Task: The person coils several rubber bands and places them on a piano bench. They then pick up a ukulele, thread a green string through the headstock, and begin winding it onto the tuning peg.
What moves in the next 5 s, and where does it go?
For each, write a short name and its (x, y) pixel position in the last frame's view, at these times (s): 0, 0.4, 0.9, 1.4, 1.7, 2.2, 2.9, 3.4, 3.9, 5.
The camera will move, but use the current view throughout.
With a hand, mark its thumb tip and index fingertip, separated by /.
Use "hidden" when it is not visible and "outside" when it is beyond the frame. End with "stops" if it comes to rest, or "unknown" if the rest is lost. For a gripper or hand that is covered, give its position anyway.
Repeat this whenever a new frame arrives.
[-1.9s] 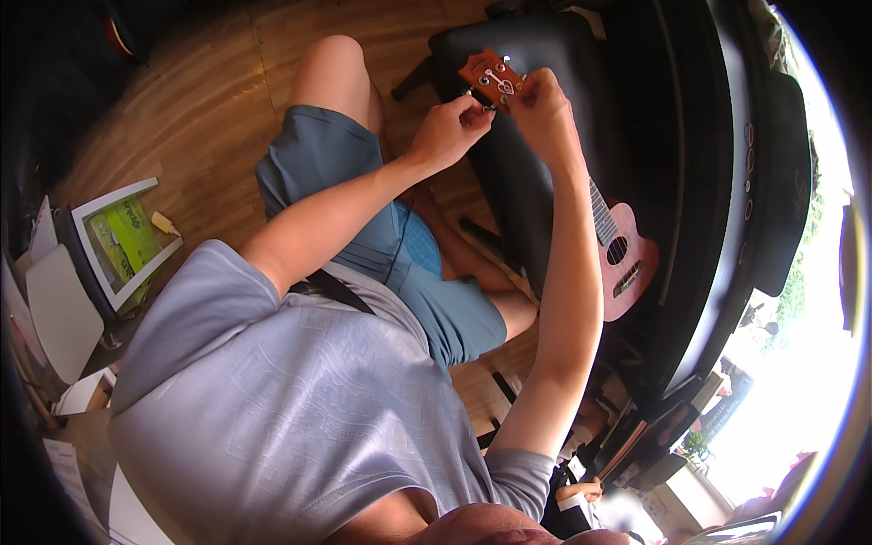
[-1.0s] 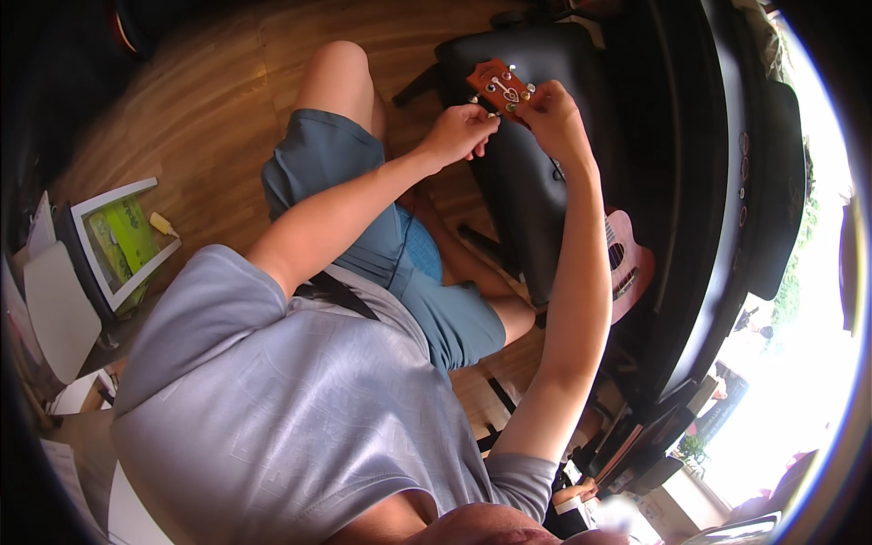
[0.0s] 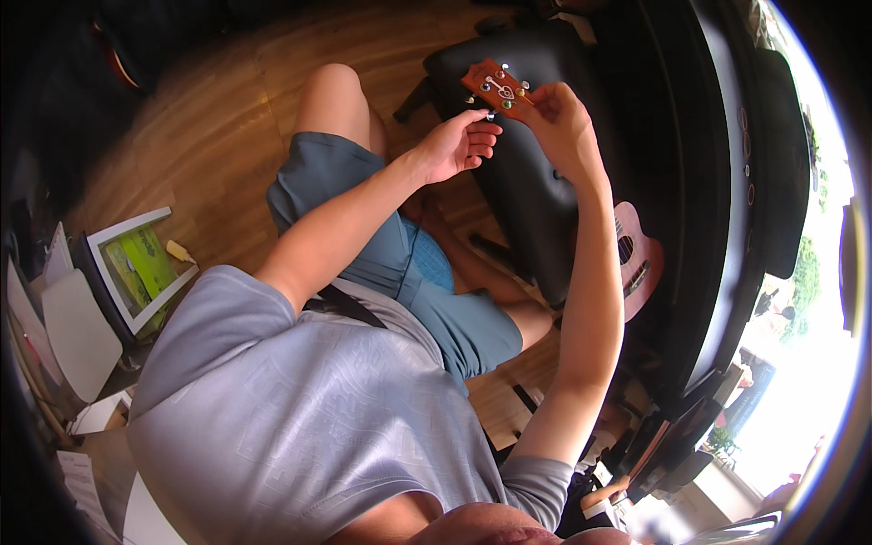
green ukulele string: (510, 104) (507, 98) (518, 101) (536, 143) (551, 128) (541, 115) (558, 217) (570, 204) (604, 226) (614, 290)
left hand: (485, 112)/(497, 132) (479, 107)/(487, 130) (491, 117)/(491, 144) (494, 128)/(487, 116) (510, 110)/(512, 93) (513, 87)/(506, 78) (490, 83)/(487, 76) (428, 69)/(435, 82) (481, 97)/(487, 108) (459, 214)/(458, 200)
right hand: (524, 107)/(533, 102) (532, 96)/(533, 96) (540, 82)/(539, 84) (542, 150)/(544, 150) (548, 135)/(548, 133) (543, 120)/(548, 116) (531, 147)/(536, 140) (602, 253)/(609, 248) (645, 299)/(648, 296) (569, 360)/(567, 356)

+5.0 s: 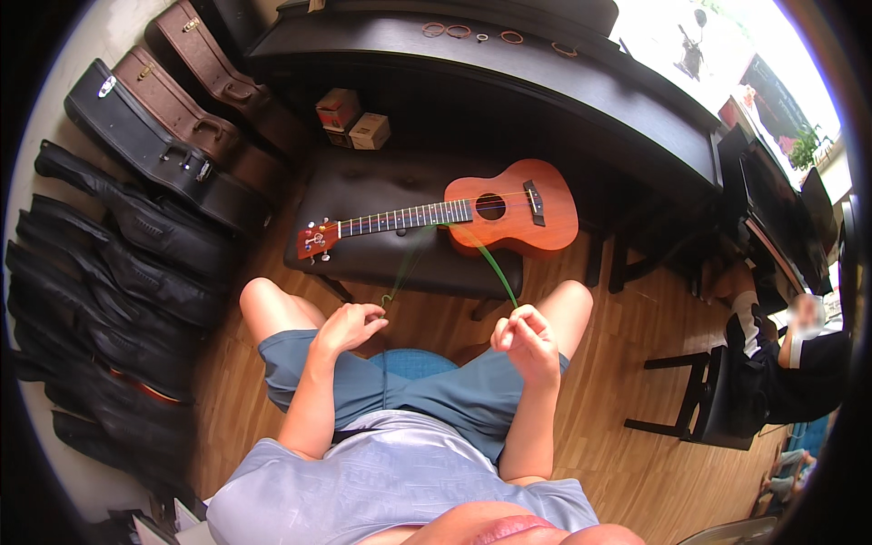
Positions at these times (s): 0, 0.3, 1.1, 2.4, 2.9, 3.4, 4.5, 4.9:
green ukulele string: (477, 245) (416, 291) (469, 251) (438, 242) (443, 258) (447, 255) (441, 282) (442, 271)
left hand: (382, 321)/(379, 314) (383, 336)/(378, 339) (440, 258)/(445, 249) (422, 255)/(425, 246) (431, 272)/(435, 267) (434, 278)/(436, 272) (428, 276)/(431, 269) (427, 273)/(435, 270)
right hand: (523, 323)/(513, 322) (491, 323)/(484, 326) (503, 279)/(493, 275) (476, 246)/(467, 238) (463, 248)/(459, 235) (451, 263)/(449, 253) (449, 293)/(443, 291) (449, 281)/(443, 281)

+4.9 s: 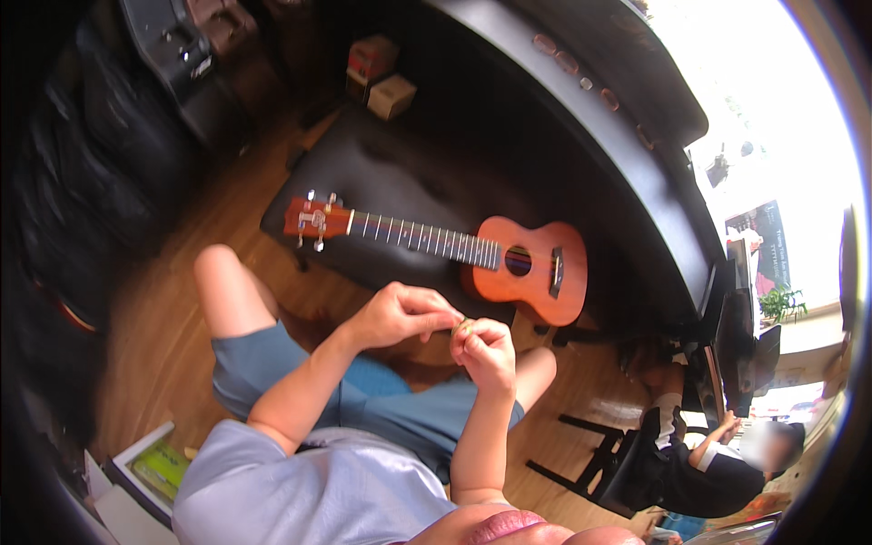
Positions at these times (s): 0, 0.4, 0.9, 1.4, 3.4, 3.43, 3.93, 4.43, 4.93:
green ukulele string: (462, 324) (458, 299) (443, 314) (460, 312) (447, 315) (447, 315) (447, 309) (448, 302) (437, 293)
left hand: (446, 321)/(454, 320) (435, 298)/(440, 291) (434, 316)/(433, 309) (444, 318)/(453, 311) (439, 315)/(446, 308) (439, 314)/(446, 307) (441, 297)/(440, 293) (440, 302)/(445, 293) (434, 288)/(439, 282)
right hand: (468, 339)/(458, 335) (470, 312)/(461, 308) (456, 317)/(453, 307) (461, 328)/(456, 317) (451, 320)/(441, 320) (451, 320)/(441, 320) (448, 303)/(441, 297) (456, 297)/(448, 296) (454, 298)/(446, 291)

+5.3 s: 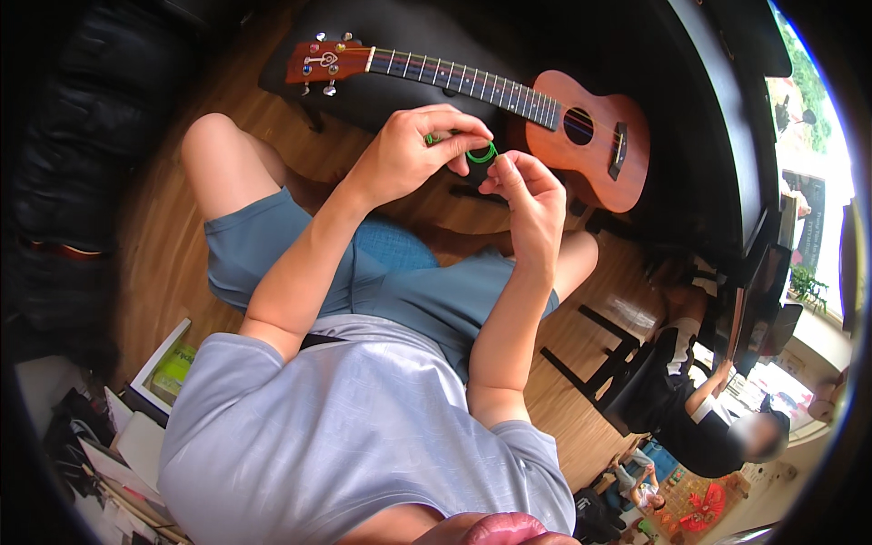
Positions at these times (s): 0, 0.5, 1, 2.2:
green ukulele string: (480, 153) (495, 151) stops
right hand: (501, 160)/(494, 157) (497, 158)/(509, 147) (498, 163)/(495, 144) (498, 160)/(505, 153)

